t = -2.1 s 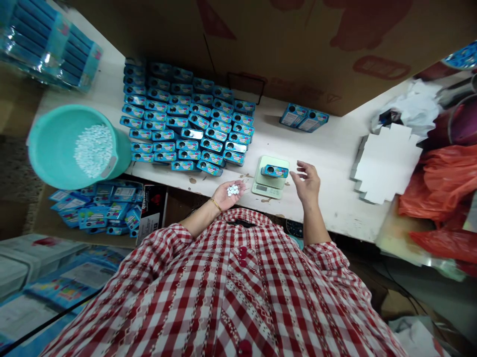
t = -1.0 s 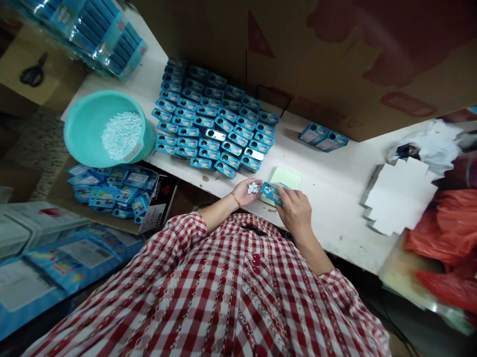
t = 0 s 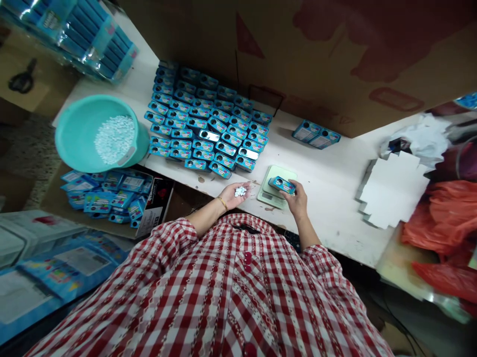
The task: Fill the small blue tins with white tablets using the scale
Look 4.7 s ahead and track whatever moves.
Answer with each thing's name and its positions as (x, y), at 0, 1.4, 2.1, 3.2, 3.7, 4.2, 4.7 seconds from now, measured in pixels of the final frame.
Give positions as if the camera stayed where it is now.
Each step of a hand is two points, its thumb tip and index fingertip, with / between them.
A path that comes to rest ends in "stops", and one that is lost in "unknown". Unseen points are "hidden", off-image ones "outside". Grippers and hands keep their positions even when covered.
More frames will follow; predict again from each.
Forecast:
small blue tin: (282, 184) (281, 184) (266, 190) (243, 174) stops
small blue tin: (306, 131) (306, 131) (306, 131) (306, 131) (304, 131) (284, 177) (284, 185)
handful of white tablets: (241, 191) (231, 195) (250, 190) (221, 191) (225, 194) (239, 193) (241, 202)
left hand: (243, 185)/(248, 182) (235, 190)/(238, 186) (252, 180)/(257, 181) (224, 183)/(226, 185) (228, 186)/(231, 187) (242, 184)/(246, 186) (246, 193)/(253, 193)
right hand: (282, 190)/(290, 180) (282, 190)/(287, 179) (269, 198)/(269, 184) (244, 181)/(246, 171) (307, 135)/(314, 121) (291, 179)/(289, 166) (248, 207)/(243, 198)

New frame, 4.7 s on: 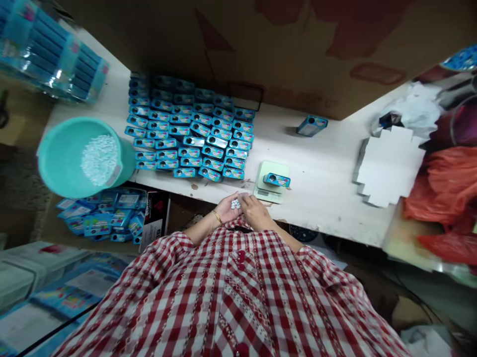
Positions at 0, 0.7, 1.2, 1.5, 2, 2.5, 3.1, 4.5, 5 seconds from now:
small blue tin: (277, 180) (277, 180) (277, 181) (271, 182) (256, 193) (255, 194) (274, 183) stops
handful of white tablets: (236, 204) (239, 207) (245, 203) (241, 197) (244, 192) (244, 194) (236, 193) (233, 209) (221, 207)
left hand: (240, 194)/(247, 193) (246, 199)/(248, 199) (250, 193)/(252, 197) (246, 186)/(250, 187) (247, 180)/(250, 184) (248, 181)/(249, 186) (237, 182)/(243, 185) (235, 198)/(241, 201) (222, 196)/(226, 197)
right hand: (243, 208)/(237, 200) (245, 209)/(242, 207) (278, 191)/(281, 180) (274, 189)/(273, 177) (263, 200)/(259, 187) (261, 202)/(256, 190) (275, 189)/(279, 179) (291, 185)/(290, 178) (275, 191)/(277, 180)

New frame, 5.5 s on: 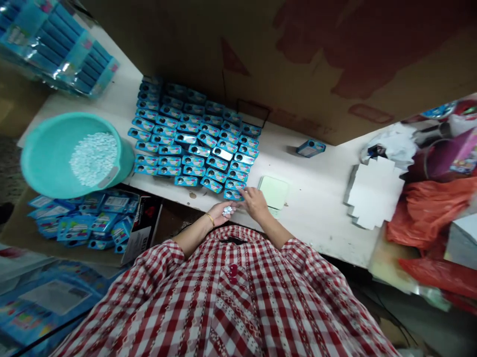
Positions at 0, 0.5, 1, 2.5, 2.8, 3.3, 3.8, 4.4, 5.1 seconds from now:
small blue tin: (311, 148) (307, 152) (275, 196) (279, 200) stops
handful of white tablets: (227, 210) (229, 213) (242, 212) (242, 216) (242, 217) (235, 223) (246, 214) (233, 215) (223, 220)
left hand: (232, 203)/(235, 205) (235, 204)/(238, 207) (245, 204)/(252, 206) (246, 208)/(255, 208) (247, 207)/(255, 207) (242, 214)/(250, 214) (251, 205)/(259, 206) (238, 207)/(245, 207) (227, 212)/(230, 214)
right hand: (245, 195)/(243, 187) (311, 156)/(314, 149) (271, 207)/(270, 195) (273, 200)/(268, 194) (249, 220)/(244, 213) (240, 227)/(235, 223) (266, 208)/(262, 206) (276, 205)/(270, 200) (244, 207)/(241, 206)

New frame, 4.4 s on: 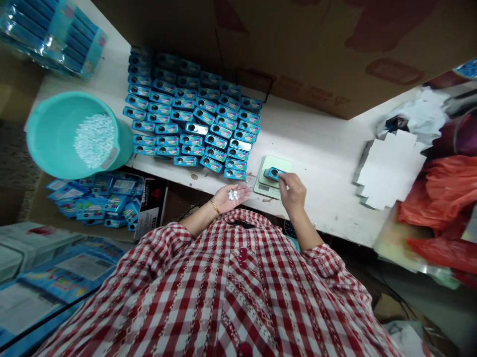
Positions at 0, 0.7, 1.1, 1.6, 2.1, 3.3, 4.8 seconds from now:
handful of white tablets: (233, 194) (223, 200) (223, 201) (228, 197) (243, 194) hidden hidden
left hand: (238, 186)/(246, 186) (227, 192)/(230, 193) (227, 194)/(230, 194) (231, 191)/(234, 190) (246, 185)/(256, 184) (248, 180)/(255, 180) (254, 182)/(257, 178)
right hand: (277, 182)/(271, 178) (245, 188)/(243, 187) (241, 190)/(238, 188) (257, 183)/(253, 180) (245, 200)/(241, 188) (281, 173)/(276, 172) (280, 176)/(273, 171)

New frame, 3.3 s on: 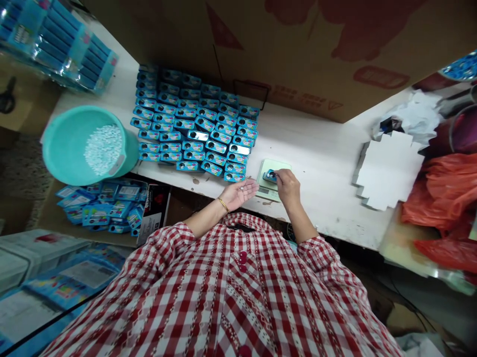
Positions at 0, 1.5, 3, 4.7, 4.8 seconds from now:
left hand: (246, 182)/(253, 182) (253, 184)/(255, 180) (175, 161)/(176, 157) (136, 148)/(135, 147) (139, 151)/(138, 151)
right hand: (278, 175)/(273, 173) (278, 177)/(271, 173) (289, 180)/(286, 175) (293, 196)/(292, 191) (294, 204)/(293, 200)

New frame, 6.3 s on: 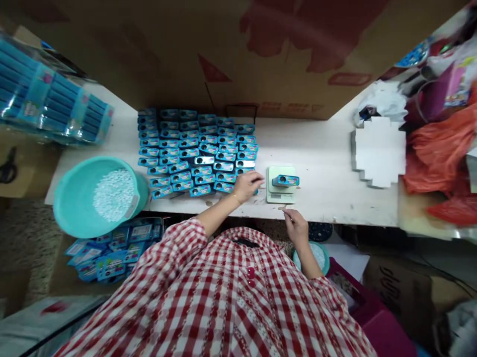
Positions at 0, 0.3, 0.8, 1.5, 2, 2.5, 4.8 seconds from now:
small blue tin: (285, 180) (287, 181) (284, 175) (281, 194) (279, 192) (277, 184) hidden
pale green digital scale: (281, 185) (281, 185) (285, 184) (386, 210) (392, 208) (397, 203) (397, 203)
left hand: (265, 180)/(265, 181) (284, 181)/(286, 177) (283, 180)/(287, 172) (289, 198)/(288, 188) (282, 195)/(285, 185) (276, 189)/(278, 177) unknown
right hand: (286, 215)/(281, 211) (305, 205)/(300, 200) (279, 192)/(292, 182) (371, 202)/(398, 202) (379, 197)/(407, 201) (285, 185)/(282, 176) (312, 203)/(313, 201)

